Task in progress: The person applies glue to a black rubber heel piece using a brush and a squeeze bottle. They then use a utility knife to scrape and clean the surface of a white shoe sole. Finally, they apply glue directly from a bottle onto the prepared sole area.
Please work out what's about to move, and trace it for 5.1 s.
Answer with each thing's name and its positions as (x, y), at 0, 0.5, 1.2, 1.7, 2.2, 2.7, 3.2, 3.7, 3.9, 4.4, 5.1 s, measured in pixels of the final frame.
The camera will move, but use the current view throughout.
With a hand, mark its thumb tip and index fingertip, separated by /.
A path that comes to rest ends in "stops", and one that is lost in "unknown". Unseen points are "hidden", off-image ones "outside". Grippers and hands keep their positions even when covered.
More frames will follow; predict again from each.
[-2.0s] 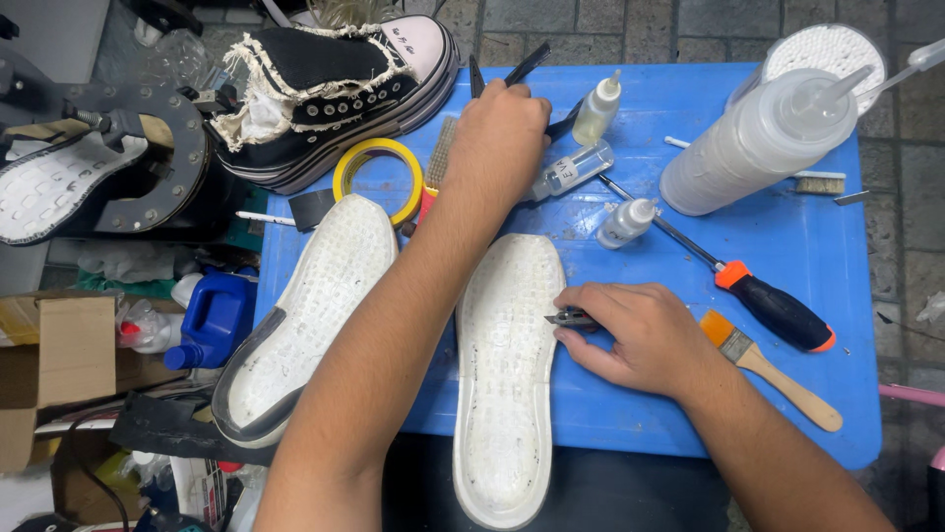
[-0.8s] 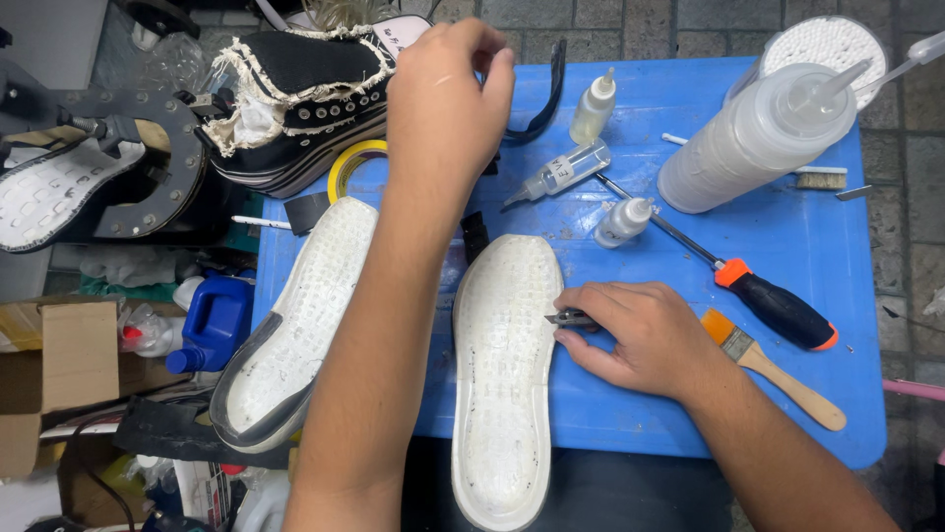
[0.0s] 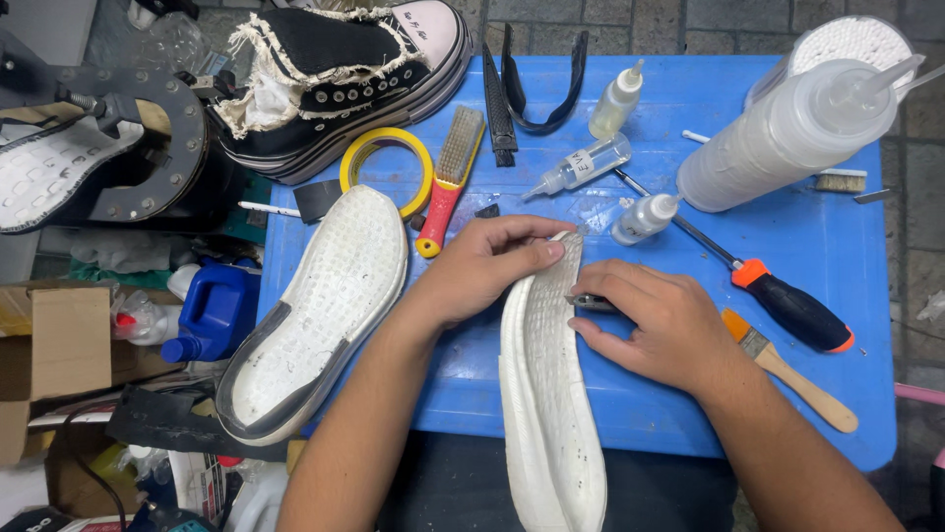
dark gray utility knife: (595, 303) (604, 301) (589, 272) (585, 306) (589, 321) (595, 336) (598, 341) (607, 345) (607, 325) (601, 335) (609, 330)
left hand: (559, 251)/(576, 235) (549, 265)/(587, 216) (534, 257)/(588, 210) (534, 254)/(581, 207) (534, 253)/(580, 208) (529, 252)/(577, 204) (530, 246)/(573, 198) stops
right hand: (579, 327)/(581, 289) (589, 320)/(590, 285) (596, 291)/(591, 268) (584, 318)/(587, 304) (583, 325)/(585, 311) (584, 345)/(585, 331) (578, 344)/(584, 331) (586, 346)/(584, 331) (589, 332)/(590, 318) (587, 342)/(583, 325) (589, 334)/(583, 312)

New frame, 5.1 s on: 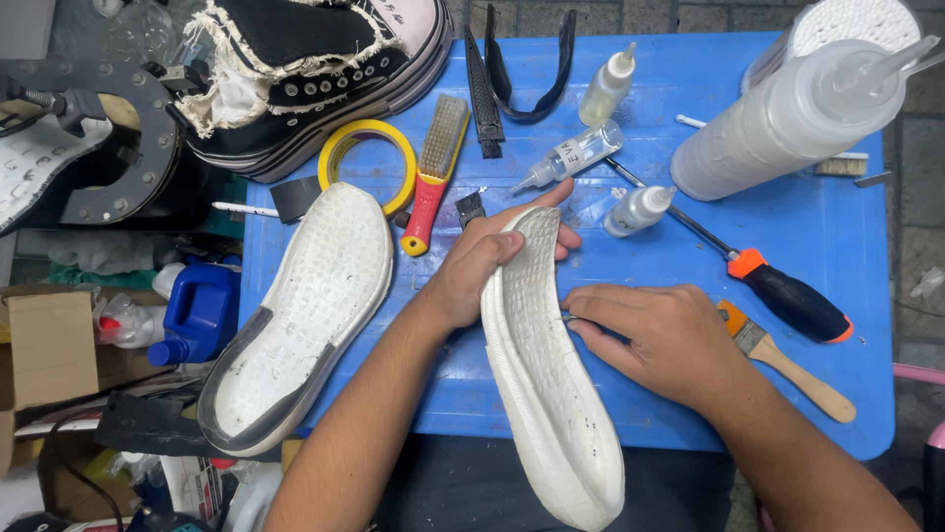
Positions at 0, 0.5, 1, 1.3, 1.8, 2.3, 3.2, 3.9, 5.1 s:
plain white shoe sole: (543, 366) (545, 366) (545, 352) (528, 355) (507, 343) (512, 346) (513, 348) stops
dark gray utility knife: (598, 327) (588, 327) (578, 311) (570, 316) (574, 316) (564, 307) (562, 333) stops
left hand: (521, 239)/(564, 186) (522, 238)/(565, 186) (511, 276)/(528, 159) (516, 290)/(542, 252) (536, 263)/(531, 190) (532, 256)/(530, 195) (524, 253)/(524, 202) stops
right hand: (577, 331)/(571, 309) (577, 335)/(573, 318) (580, 322)/(574, 300) (575, 328)/(569, 311) (566, 324)/(566, 306) (566, 323)/(572, 312) (565, 339)/(566, 325) (566, 349)/(564, 332) (567, 341)/(569, 326)

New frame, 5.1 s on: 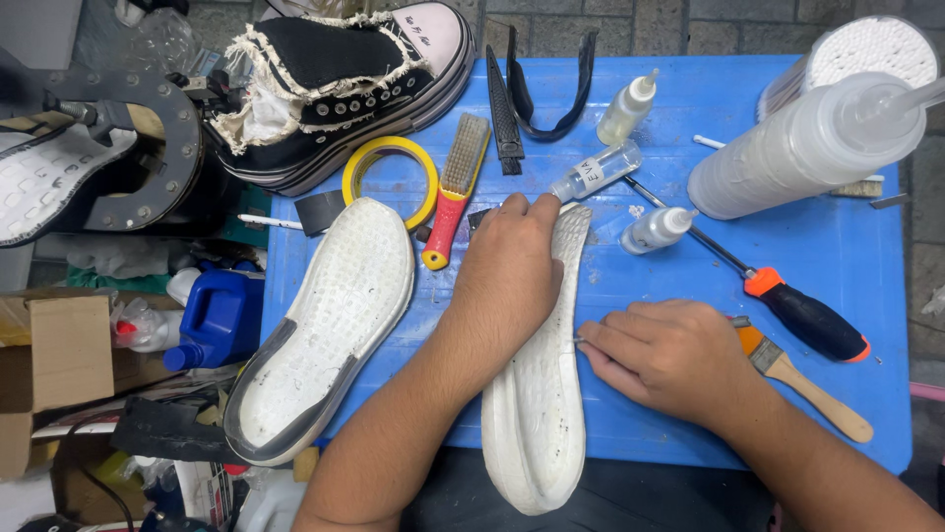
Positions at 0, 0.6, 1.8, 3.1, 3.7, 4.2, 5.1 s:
plain white shoe sole: (539, 361) (540, 360) (540, 360) (512, 344) stops
dark gray utility knife: (585, 340) (584, 332) (595, 327) (656, 329) (648, 331) (646, 342) (646, 333)
left hand: (544, 263)/(549, 209) (544, 263)/(549, 211) (542, 264)/(548, 209) (531, 258)/(523, 199) (530, 258)/(520, 203) (532, 258)/(516, 204) (530, 258)/(507, 209)
right hand: (588, 350)/(589, 336) (589, 349)/(591, 333) (591, 334)/(594, 323) (601, 326)/(581, 304) (587, 335)/(576, 318) (583, 348)/(575, 336) (585, 342)/(576, 327)

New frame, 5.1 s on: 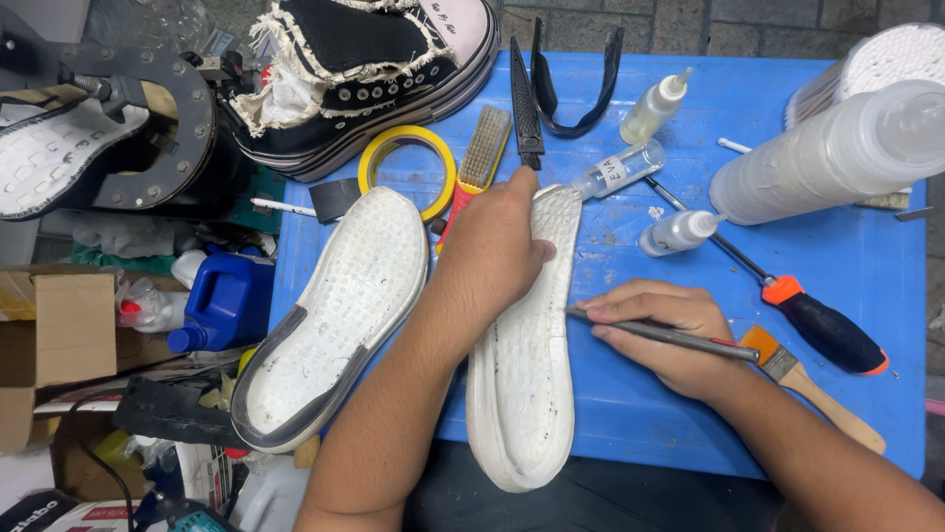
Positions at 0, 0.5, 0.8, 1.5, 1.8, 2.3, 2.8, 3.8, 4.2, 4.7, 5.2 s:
plain white shoe sole: (526, 340) (525, 339) (526, 340) (522, 341) (506, 357) (507, 359) (512, 372) (558, 371) (547, 352) stops
dark gray utility knife: (664, 332) (663, 330) (664, 329) (662, 322) (666, 325) (676, 324) (714, 336) (678, 353) (714, 369) (657, 366) (664, 371)
left hand: (549, 250)/(528, 198) (551, 250)/(529, 200) (551, 251)/(528, 199) (555, 258)/(541, 195) (553, 284)/(556, 216) (553, 292)/(552, 215) (567, 304)/(580, 252) (593, 231)/(610, 240) (584, 214)/(603, 227) (580, 209)/(597, 222) (578, 207)/(595, 222)
right hand: (600, 337)/(593, 323) (599, 336)/(592, 319) (599, 332)/(592, 315) (598, 328)/(592, 313) (601, 323)/(594, 304) (614, 313)/(609, 296) (664, 305)/(654, 285) (624, 318)/(635, 296) (647, 337)/(664, 313) (599, 343)/(598, 324) (599, 348)/(595, 331)

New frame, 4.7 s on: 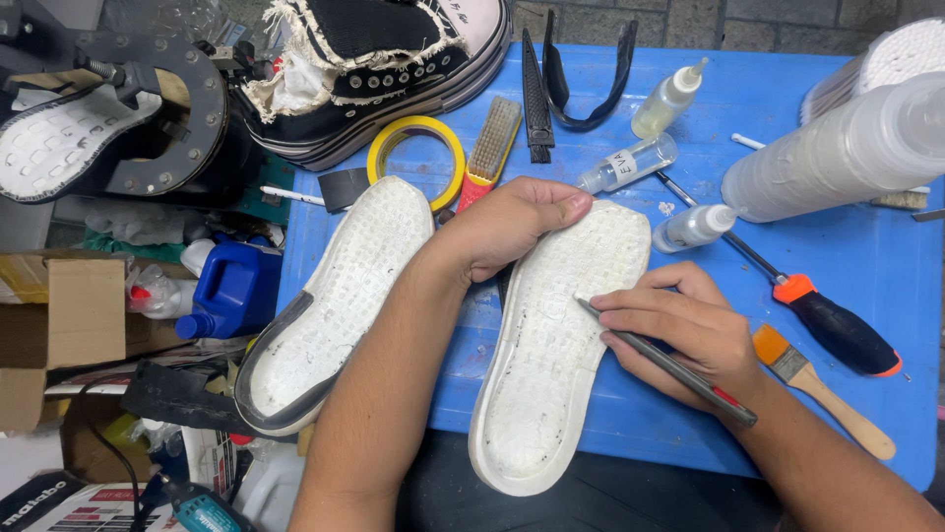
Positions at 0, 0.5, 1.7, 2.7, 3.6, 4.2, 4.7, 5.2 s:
plain white shoe sole: (554, 346) (558, 346) (552, 295) (535, 315) (546, 333) (555, 325) (561, 327) (511, 352)
dark gray utility knife: (664, 361) (669, 365) (689, 347) (665, 336) (647, 302) outside (858, 274) (824, 306)
left hand: (589, 202)/(605, 216) (587, 201)/(603, 216) (562, 148)/(579, 157) (538, 191)/(540, 165) (546, 182)/(523, 162) (562, 193)/(553, 164) (584, 177)/(574, 163) (451, 264)/(455, 242)
right hand: (605, 337)/(606, 317) (606, 342)/(602, 325) (629, 325)/(639, 304) (629, 340)/(621, 327) (652, 373)/(638, 358) (863, 378)/(879, 355) (869, 306)/(877, 280) (840, 318)/(848, 305)

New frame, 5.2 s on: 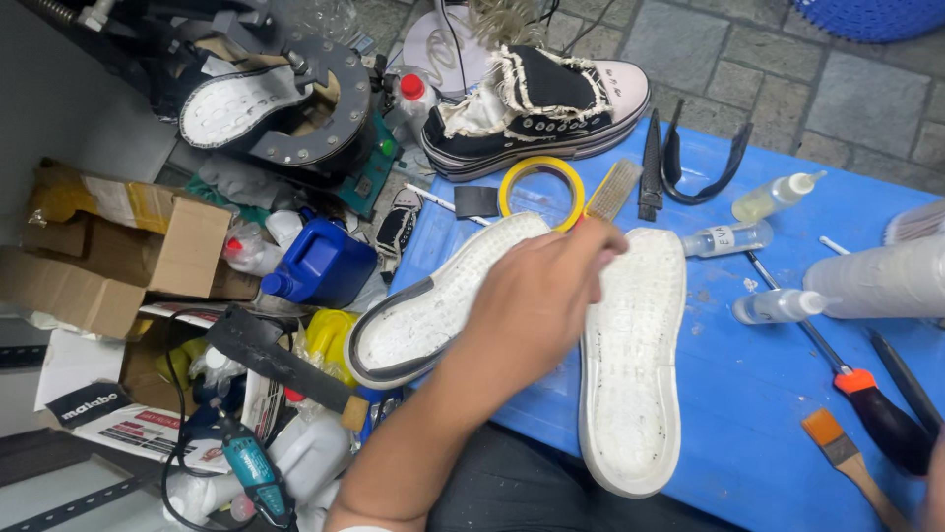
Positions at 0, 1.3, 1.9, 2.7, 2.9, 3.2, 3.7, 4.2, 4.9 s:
plain white shoe sole: (635, 359) (479, 392) (458, 317) stops
white shoe sole with black heel trim: (436, 303) (367, 172) (595, 231) (615, 270) (614, 271) (638, 277) (610, 264) stops
small glue bottle with white cap: (777, 306) (777, 306) (777, 306) (777, 306) (777, 306) (777, 306) (692, 326) (670, 319) (671, 318)
left hand: (594, 273)/(602, 255) (390, 275)/(357, 213) (594, 356)/(551, 283) (585, 419)/(552, 318) (630, 355)/(611, 268) (624, 355)/(622, 275) (584, 314)/(593, 272) (583, 313)/(589, 273) (588, 321)/(588, 272)
right hand: (912, 423)/(922, 412) (505, 353)/(504, 323) (643, 364)/(639, 294) (652, 355)/(637, 318) (652, 372)/(638, 330) (756, 335)/(837, 298) (680, 348)/(684, 296) (669, 336)/(677, 295) (670, 338)/(672, 296)

